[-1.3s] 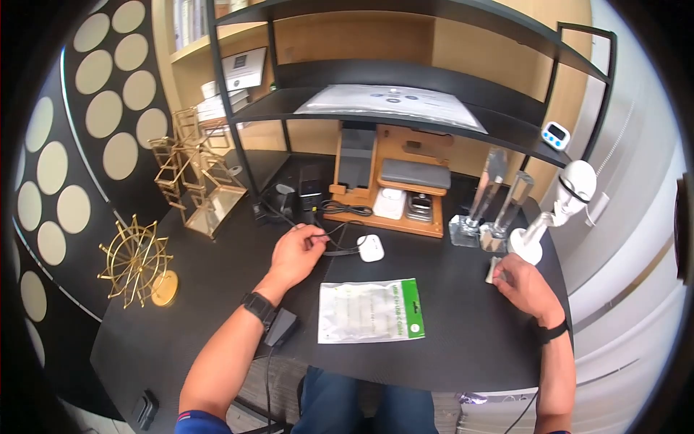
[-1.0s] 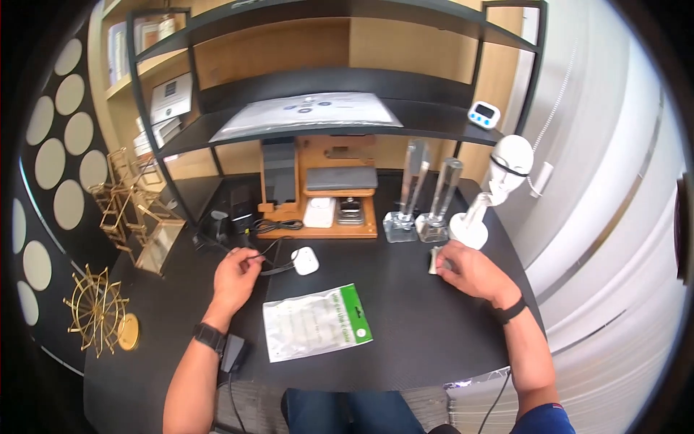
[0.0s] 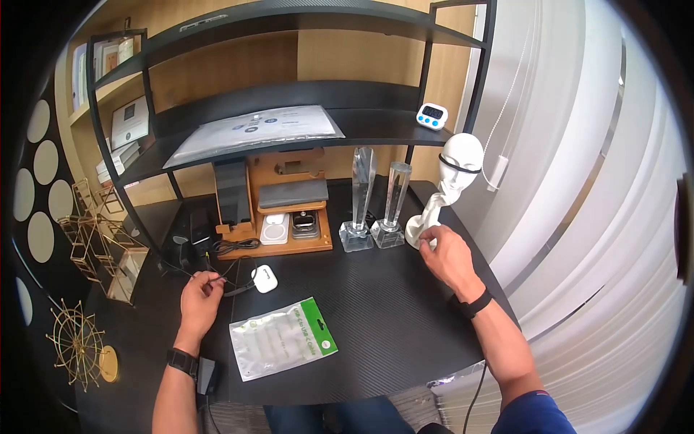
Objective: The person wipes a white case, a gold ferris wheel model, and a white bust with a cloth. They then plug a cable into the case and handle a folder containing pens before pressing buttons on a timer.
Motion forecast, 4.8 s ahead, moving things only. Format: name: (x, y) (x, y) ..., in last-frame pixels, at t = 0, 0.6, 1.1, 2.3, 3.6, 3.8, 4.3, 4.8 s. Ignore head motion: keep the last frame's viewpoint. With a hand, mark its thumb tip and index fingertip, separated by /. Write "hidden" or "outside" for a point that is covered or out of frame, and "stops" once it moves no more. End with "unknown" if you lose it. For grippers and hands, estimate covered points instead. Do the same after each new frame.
small beige cloth: (422, 235) (429, 233) (438, 231) (438, 230) (401, 228) (397, 232) (401, 230) (407, 203)
right hand: (426, 244)/(429, 229) (430, 242)/(438, 228) (434, 236)/(445, 223) (434, 238)/(442, 224) (411, 255)/(412, 226) (407, 263)/(403, 234) (410, 258)/(408, 233) (412, 248)/(413, 206)

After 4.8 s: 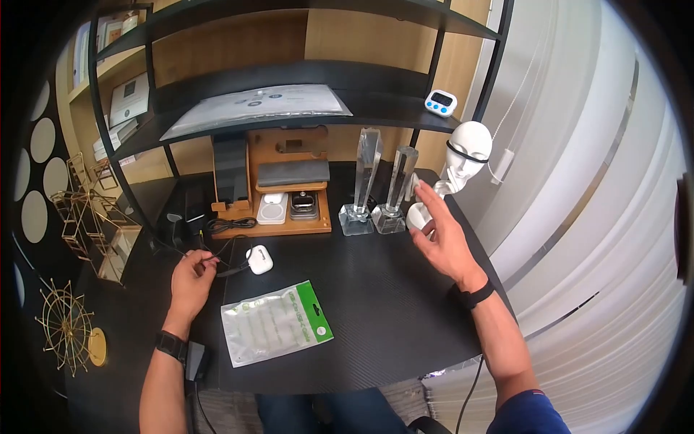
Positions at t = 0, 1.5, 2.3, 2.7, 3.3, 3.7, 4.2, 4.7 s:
small beige cloth: (412, 188) (405, 195) (398, 207) (395, 215) (401, 207) (394, 215) (399, 211) (393, 217)
right hand: (415, 235)/(418, 191) (412, 236)/(413, 194) (408, 243)/(406, 207) (407, 249)/(403, 213) (410, 243)/(408, 207) (407, 249)/(403, 213) (409, 245)/(406, 208) (406, 250)/(402, 216)

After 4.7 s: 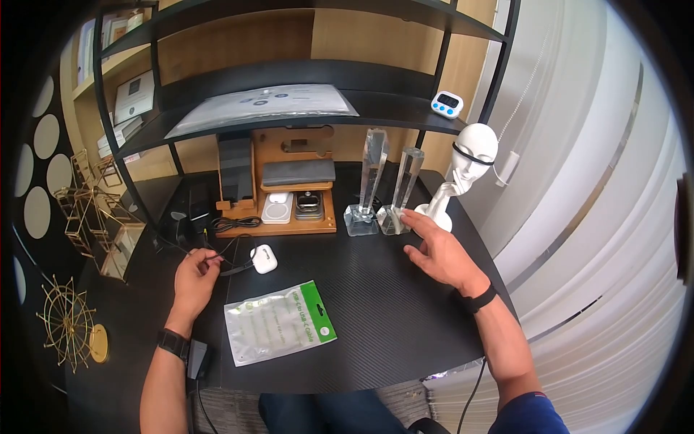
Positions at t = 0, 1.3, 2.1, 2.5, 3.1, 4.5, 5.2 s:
small beige cloth: (398, 218) (387, 223) (385, 226) (383, 227) (384, 227) (384, 235) (381, 236)
right hand: (411, 252)/(407, 217) (410, 253)/(401, 219) (410, 257)/(397, 223) (411, 256)/(395, 224) (410, 259)/(394, 226) (405, 268)/(393, 246) (401, 268)/(391, 247)

